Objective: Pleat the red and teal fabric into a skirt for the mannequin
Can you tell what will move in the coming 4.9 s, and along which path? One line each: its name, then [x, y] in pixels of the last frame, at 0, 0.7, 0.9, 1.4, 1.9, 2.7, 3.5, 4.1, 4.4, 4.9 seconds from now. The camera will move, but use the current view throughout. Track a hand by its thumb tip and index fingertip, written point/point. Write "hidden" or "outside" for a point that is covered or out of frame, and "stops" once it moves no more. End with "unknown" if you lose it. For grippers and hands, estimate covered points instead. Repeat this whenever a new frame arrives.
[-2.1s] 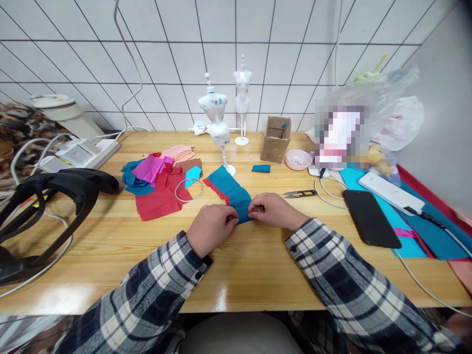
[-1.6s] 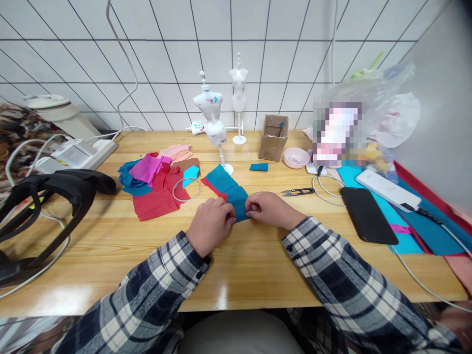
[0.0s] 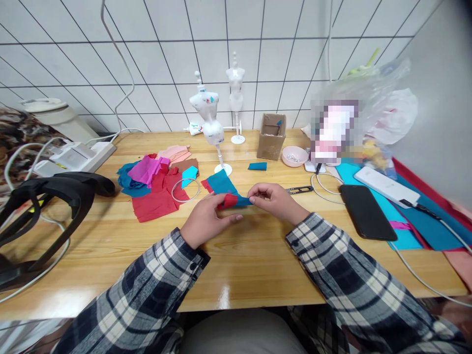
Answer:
red and teal fabric strip: [224, 190] [240, 200] [241, 198] [245, 200] [245, 208] [238, 246] [237, 246] [237, 242] stops
left hand: [243, 216]/[237, 199] [237, 209]/[234, 212] [238, 211]/[235, 211] [240, 208]/[236, 207] [243, 220]/[248, 211] [244, 197]/[242, 194] [241, 199]/[242, 193] [241, 199]/[240, 192] [237, 197]/[238, 197] [235, 195]/[239, 198]
right hand: [250, 200]/[249, 200] [254, 189]/[255, 190] [255, 187]/[256, 188] [261, 179]/[263, 180] [265, 176]/[265, 179] [251, 196]/[248, 196] [248, 197]/[245, 198] [251, 195]/[247, 195] [250, 197]/[246, 190] [253, 197]/[248, 194]

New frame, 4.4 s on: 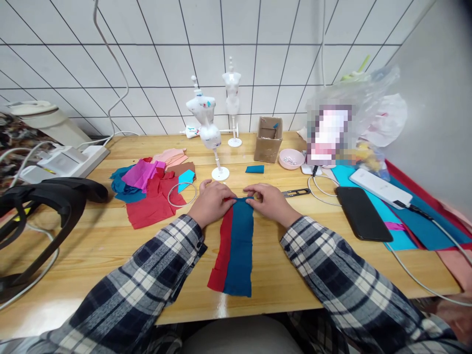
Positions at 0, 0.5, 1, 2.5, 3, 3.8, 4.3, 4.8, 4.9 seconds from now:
red and teal fabric strip: [235, 248] [235, 247] [235, 246] [237, 225] [221, 193] [226, 192] [228, 193] stops
left hand: [235, 201]/[236, 201] [232, 199]/[236, 201] [228, 203]/[239, 207] [242, 217]/[240, 203] [190, 179]/[190, 160] [235, 220]/[232, 222] [239, 223]/[235, 220] [234, 218]/[228, 223] [234, 219]/[226, 224]
right hand: [248, 201]/[244, 193] [251, 200]/[246, 197] [257, 203]/[248, 206] [256, 187]/[253, 187] [245, 210]/[243, 212] [250, 215]/[244, 213] [249, 213]/[245, 215] [251, 212]/[248, 211] [252, 212]/[249, 212]

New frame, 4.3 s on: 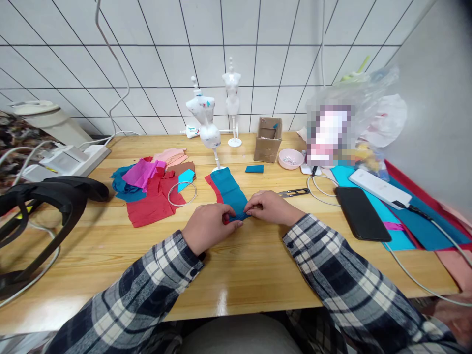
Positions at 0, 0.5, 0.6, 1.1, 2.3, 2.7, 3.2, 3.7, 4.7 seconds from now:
red and teal fabric strip: [228, 193] [230, 193] [230, 193] [230, 193] [228, 188] [230, 194] [255, 238] [244, 240] [239, 237]
left hand: [238, 223]/[234, 219] [234, 217]/[228, 222] [233, 218]/[226, 223] [233, 218]/[224, 212] [237, 213]/[237, 210] [240, 208]/[237, 198] [220, 189]/[223, 186] [240, 204]/[236, 202] [234, 202]/[234, 201]
right hand: [249, 212]/[244, 214] [251, 212]/[247, 211] [251, 211]/[249, 211] [250, 211]/[248, 212] [247, 210]/[244, 210] [247, 209]/[246, 208] [250, 207]/[251, 206] [251, 202]/[249, 202] [255, 201]/[255, 197]

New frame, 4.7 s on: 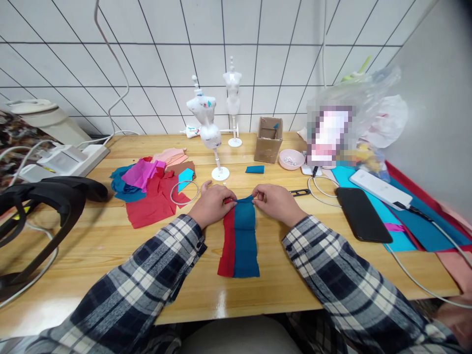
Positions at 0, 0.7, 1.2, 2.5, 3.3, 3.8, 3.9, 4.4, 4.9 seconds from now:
red and teal fabric strip: [240, 238] [240, 238] [240, 239] [240, 240] [236, 235] [237, 189] [240, 187] [239, 191] [240, 192]
left hand: [235, 203]/[234, 202] [235, 203]/[234, 202] [235, 203]/[235, 203] [232, 210]/[236, 212] [238, 204]/[236, 203] [193, 175]/[183, 154] [197, 176]/[194, 161] [238, 218]/[236, 212] [236, 215]/[233, 215]
right hand: [255, 201]/[255, 198] [256, 206]/[257, 207] [250, 207]/[246, 193] [251, 201]/[252, 201] [249, 204]/[247, 203] [249, 201]/[247, 203] [245, 208]/[245, 211] [250, 212]/[248, 214] [250, 211]/[248, 213]

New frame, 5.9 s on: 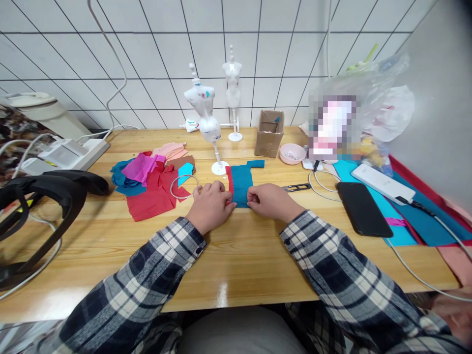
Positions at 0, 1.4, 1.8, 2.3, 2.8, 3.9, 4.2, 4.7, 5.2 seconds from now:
red and teal fabric strip: [240, 186] [270, 202] [242, 212] [239, 216] [240, 214] [244, 210] [240, 207] [231, 215] [225, 202]
left hand: [236, 204]/[229, 204] [217, 181]/[243, 216] [231, 187]/[230, 176] [233, 200]/[234, 198] [233, 199]/[233, 199] [228, 201]/[235, 195] [228, 195]/[232, 192] [228, 195]/[230, 195] [188, 197]/[185, 195]
right hand: [252, 202]/[252, 205] [262, 185]/[258, 191] [249, 202]/[248, 202] [248, 200]/[244, 197] [250, 199]/[245, 194] [257, 198]/[247, 184] [252, 197]/[249, 195] [237, 230]/[246, 235] [250, 192]/[260, 204]

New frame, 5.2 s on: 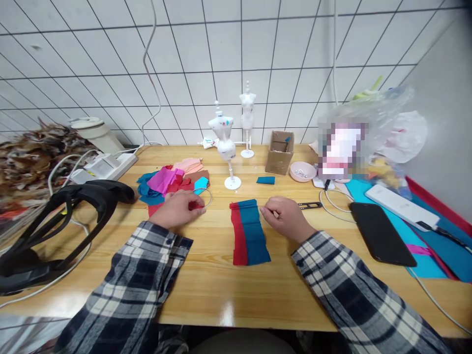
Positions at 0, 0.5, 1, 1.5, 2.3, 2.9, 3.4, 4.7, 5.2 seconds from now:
thin white tape roll: [201, 199] [238, 201] [235, 203] [215, 195] [197, 196] stops
small piece of white tape: hidden hidden hidden [242, 227] [244, 217] [243, 213] [245, 213] [242, 218] [243, 219]
left hand: [203, 209]/[200, 207] [234, 215]/[238, 216] [240, 220]/[241, 227] [215, 195]/[220, 208] [248, 220]/[246, 225] [244, 216]/[249, 216] [246, 219]/[254, 219] [240, 218]/[243, 225] [240, 220]/[245, 225]
right hand: [261, 208]/[271, 220] [250, 213]/[248, 190] [249, 213]/[245, 210] [249, 223]/[243, 227] [246, 216]/[248, 220] [251, 213]/[245, 210] [249, 215]/[247, 217] [245, 220]/[241, 219] [247, 221]/[245, 222]

